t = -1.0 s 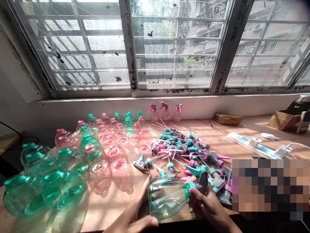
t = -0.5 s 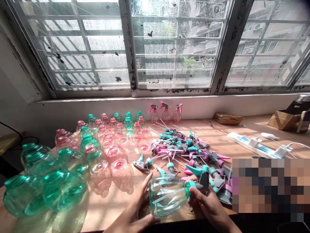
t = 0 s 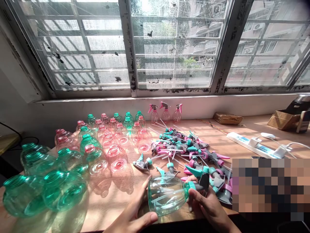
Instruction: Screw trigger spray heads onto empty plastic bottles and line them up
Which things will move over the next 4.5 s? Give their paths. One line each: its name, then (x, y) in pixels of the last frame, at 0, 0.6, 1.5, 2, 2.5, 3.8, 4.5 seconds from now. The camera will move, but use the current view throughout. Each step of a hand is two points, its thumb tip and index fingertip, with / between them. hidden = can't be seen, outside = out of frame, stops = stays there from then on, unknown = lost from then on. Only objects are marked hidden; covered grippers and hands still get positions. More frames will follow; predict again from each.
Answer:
left hand: (155, 212)/(154, 175) (153, 209)/(152, 175) (155, 216)/(152, 174) (148, 205)/(150, 175) (154, 210)/(148, 171) (157, 223)/(153, 171) (154, 224)/(150, 173)
right hand: (188, 188)/(184, 183) (190, 190)/(183, 181) (190, 188)/(185, 183) (189, 188)/(185, 190) (188, 188)/(186, 193) (188, 190)/(186, 185) (190, 188)/(187, 187)

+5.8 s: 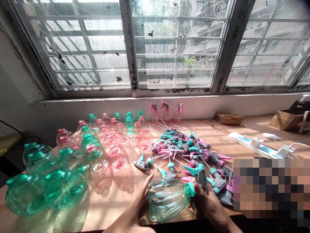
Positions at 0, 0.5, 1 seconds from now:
left hand: (154, 208)/(157, 178) (158, 222)/(155, 175) (155, 202)/(158, 188)
right hand: (192, 182)/(189, 193) (191, 180)/(188, 178) unknown

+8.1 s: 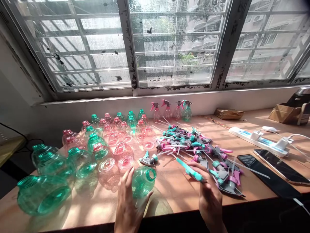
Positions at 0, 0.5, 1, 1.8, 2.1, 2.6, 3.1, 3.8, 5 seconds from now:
green plastic bottle: (142, 182) (156, 180) (156, 180) (158, 176) (157, 176) (161, 179) (162, 175) (161, 179) (167, 183)
teal and grey trigger spray head: (194, 173) (263, 209) (227, 182) (193, 169) (191, 175) (193, 178) (196, 179) (194, 187) (204, 181)
left hand: (144, 188)/(131, 169) (153, 187)/(151, 169) (154, 187)/(153, 170) (141, 175)/(142, 163) (144, 172)/(146, 163) (149, 175)/(152, 163) (153, 180)/(150, 164) (147, 177)/(142, 165) (160, 198)/(150, 165)
right hand: (199, 183)/(184, 170) (300, 224)/(233, 204) (258, 194)/(214, 184) (180, 172)/(180, 180) (178, 174)/(176, 176) (177, 181)/(187, 193) (180, 180)/(185, 189) (178, 189)/(181, 185) (190, 178)/(190, 177)

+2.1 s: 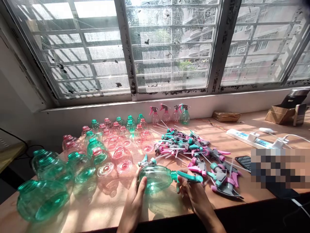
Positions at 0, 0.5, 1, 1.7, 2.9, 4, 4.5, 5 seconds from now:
green plastic bottle: (156, 179) (159, 182) (161, 179) (159, 182) (165, 186) (162, 182) stops
teal and grey trigger spray head: (189, 177) (190, 181) (194, 182) (192, 189) (201, 183) (200, 185) stops
left hand: (143, 176)/(145, 167) (148, 178)/(151, 167) (151, 184)/(149, 168) (145, 180)/(141, 169) (158, 201)/(148, 169) (158, 195)/(153, 169) (159, 198)/(148, 166) (159, 195)/(149, 168)
right hand: (175, 177)/(175, 179) (176, 184)/(185, 196) (178, 183)/(183, 192) (175, 191)/(179, 188) (188, 181)/(188, 180) (185, 187)/(185, 185) (182, 188)/(183, 190) (182, 187)/(184, 194)

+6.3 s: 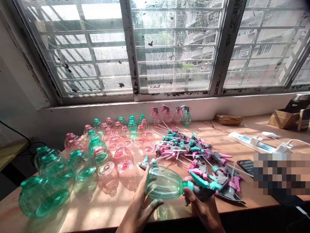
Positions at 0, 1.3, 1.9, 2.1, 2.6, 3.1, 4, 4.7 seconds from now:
teal and grey trigger spray head: (202, 186) (198, 188) (200, 187) (197, 190) (199, 188) (198, 188) (195, 193) (200, 188)
left hand: (159, 198)/(150, 168) (160, 196)/(153, 169) (157, 192)/(149, 168) (159, 194)/(150, 167) (155, 193)/(148, 167) stops
right hand: (183, 188)/(183, 188) (182, 188)/(185, 197) (182, 188)/(186, 200) (179, 191)/(179, 187) (181, 189)/(183, 196) (182, 189)/(185, 201) (178, 193)/(179, 190) (183, 190)/(181, 186)

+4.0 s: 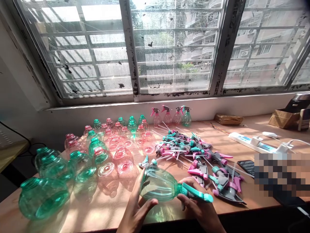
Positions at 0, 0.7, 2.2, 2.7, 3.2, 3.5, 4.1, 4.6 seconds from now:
green plastic bottle: (158, 184) (162, 180) (177, 192) (175, 196) (176, 197) (176, 196) (176, 195) (166, 185)
teal and grey trigger spray head: (196, 194) (200, 189) hidden (214, 201) (217, 198) (216, 196) (216, 192) (200, 175)
left hand: (154, 196)/(145, 168) (155, 194)/(149, 169) (160, 195)/(163, 189) (159, 196)/(158, 188) (161, 219)/(159, 175) (163, 204)/(157, 174) (166, 221)/(159, 177) (159, 200)/(153, 171)
right hand: (178, 194)/(179, 191) (183, 191)/(181, 187) unknown

